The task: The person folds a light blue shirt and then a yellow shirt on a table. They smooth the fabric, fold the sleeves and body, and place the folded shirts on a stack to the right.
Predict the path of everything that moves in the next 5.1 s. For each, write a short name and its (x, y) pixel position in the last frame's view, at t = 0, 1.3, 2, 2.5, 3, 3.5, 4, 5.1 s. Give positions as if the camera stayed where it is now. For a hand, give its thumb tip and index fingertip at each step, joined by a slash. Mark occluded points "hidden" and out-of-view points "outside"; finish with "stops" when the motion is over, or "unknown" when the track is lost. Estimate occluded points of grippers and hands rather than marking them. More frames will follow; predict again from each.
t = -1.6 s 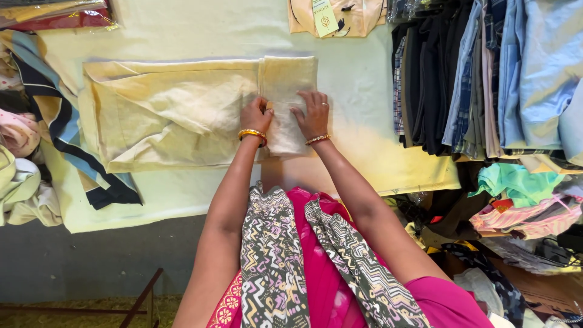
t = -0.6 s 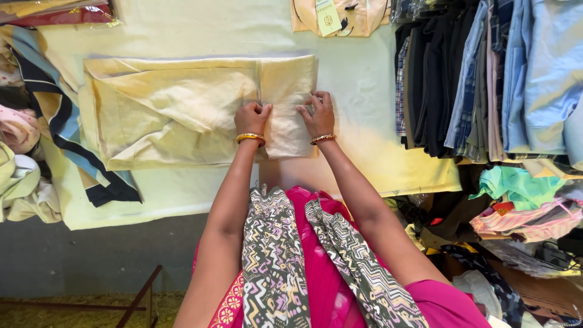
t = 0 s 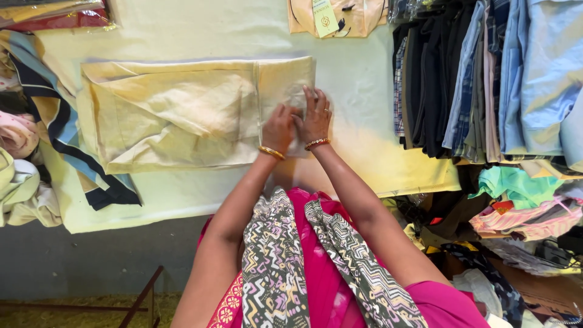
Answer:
beige collared button shirt: (200, 111) (204, 107) (209, 107) (192, 107) (200, 106) (205, 53) (245, 101) (255, 99)
left hand: (289, 119)/(290, 110) (250, 121)/(238, 102) (178, 126)/(165, 107) (164, 142)/(135, 131) (172, 139)/(159, 134) (152, 107)/(152, 88) (206, 153)/(211, 151) (200, 69)/(190, 60)
right hand: (292, 117)/(306, 87) (277, 114)/(279, 96) (214, 140)/(208, 111) (180, 94)/(170, 78) (171, 59)/(162, 43) (296, 41)/(290, 31) (302, 142)/(296, 138) (301, 53)/(308, 46)

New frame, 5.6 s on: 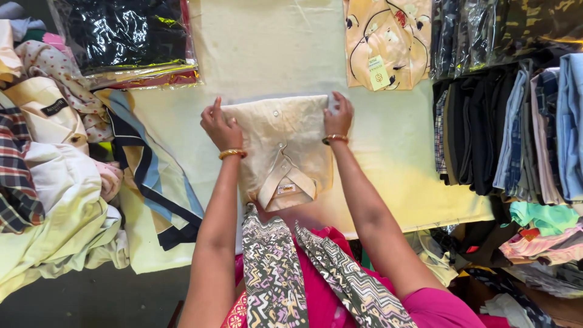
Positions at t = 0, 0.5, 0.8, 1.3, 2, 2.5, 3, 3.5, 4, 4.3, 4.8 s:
left hand: (234, 119)/(222, 98) (265, 137)/(254, 112) (265, 137)/(252, 111) (265, 180)/(257, 157) (287, 179)/(280, 160) (286, 183)/(283, 164) (281, 178)/(283, 175) (282, 187)/(286, 182) (281, 199)/(281, 193) (270, 183)/(272, 180) (277, 183)/(285, 166)
right hand: (323, 110)/(330, 92) (293, 134)/(302, 108) (293, 132)/(303, 107) (292, 175)/(297, 150) (293, 181)/(293, 164) (292, 185)/(292, 170) (292, 185)/(289, 168) (297, 188)/(295, 188) (289, 185)/(285, 176) (288, 184)/(286, 174) (306, 170)/(305, 159)

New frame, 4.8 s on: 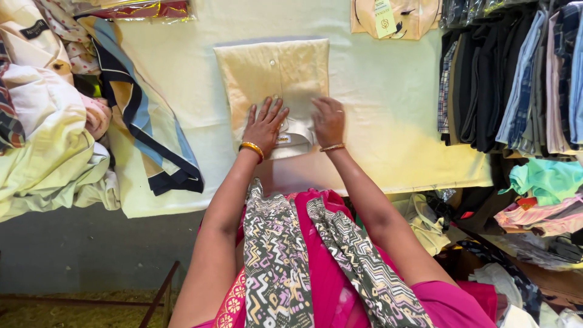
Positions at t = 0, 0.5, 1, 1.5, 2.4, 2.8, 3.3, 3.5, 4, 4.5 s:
left hand: (277, 127)/(286, 108) (257, 124)/(249, 103) (282, 124)/(282, 108) (267, 125)/(265, 106) (234, 121)/(235, 112) (243, 106)/(234, 106) (234, 107)/(228, 106) (234, 109)/(234, 102) (246, 110)/(236, 109) (258, 121)/(247, 102)
right hand: (309, 113)/(309, 101) (286, 118)/(281, 99) (289, 119)/(288, 96) (281, 118)/(285, 111) (279, 118)/(280, 92) (281, 118)/(277, 97) (280, 118)/(276, 97) (280, 117)/(276, 102) (282, 109)/(300, 85) (291, 115)/(323, 74)

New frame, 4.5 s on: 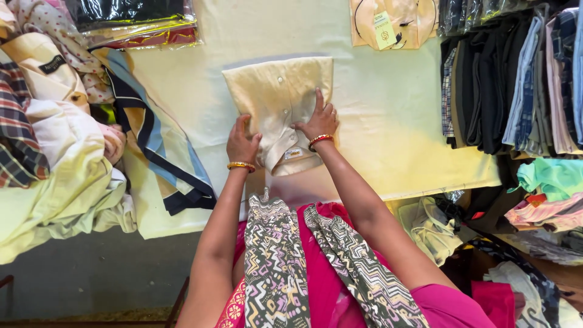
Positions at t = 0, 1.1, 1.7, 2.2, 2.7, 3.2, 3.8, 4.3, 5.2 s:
beige collared button shirt: (281, 111) (546, 105) outside outside outside outside stops
left hand: (260, 135)/(248, 118) (560, 188)/outside outside outside outside (576, 270)/outside (379, 321)/(389, 321) (149, 201)/(146, 194) (73, 69)/(41, 60)
right hand: (291, 128)/(320, 87) outside outside outside outside outside (344, 144)/(338, 118) (328, 163)/(330, 114) (333, 163)/(334, 112)

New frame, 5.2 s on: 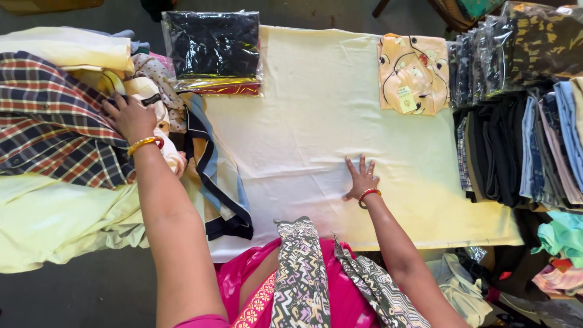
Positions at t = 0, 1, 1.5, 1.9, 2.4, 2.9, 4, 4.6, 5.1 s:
pale yellow long-sleeved shirt: (68, 47) (71, 41) (69, 53) outside (362, 143) (310, 164) (402, 182) (369, 207) (482, 143)
left hand: (153, 105)/(133, 97) (132, 66)/(119, 51) (98, 67)/(89, 73) (283, 117)/(284, 111) (260, 155)/(267, 154) (228, 188)/(220, 166) (399, 225)/(439, 223) (366, 204)/(406, 199) (372, 39)/(387, 29)
right hand: (344, 202)/(346, 158) (344, 204)/(349, 159) (345, 210)/(349, 165) (351, 209)/(354, 164) (380, 173)/(383, 165) (376, 155)/(384, 151) (373, 160)/(377, 134) (351, 146)/(360, 129) outside

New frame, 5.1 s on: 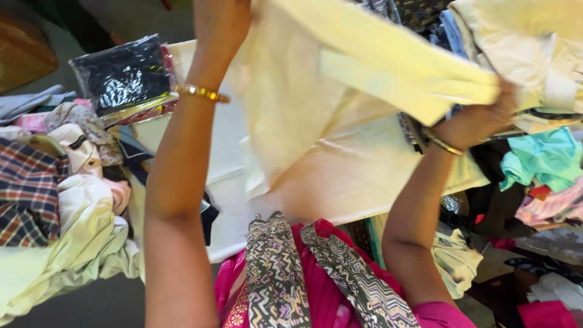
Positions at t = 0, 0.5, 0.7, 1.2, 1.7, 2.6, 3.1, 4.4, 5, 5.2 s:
pale yellow long-sleeved shirt: (319, 77) (247, 100) (238, 129) (240, 124) (251, 125) (262, 60) (273, 109) (260, 122) (252, 122) (252, 127)
right hand: (481, 79)/(479, 79) (270, 196)/(267, 184) (244, 222)/(227, 216) (337, 171)/(340, 137) (331, 98)/(336, 73) (416, 10)/outside (385, 125)/(388, 121) (365, 145)/(368, 138) (350, 134)/(357, 132) (361, 132)/(367, 131)

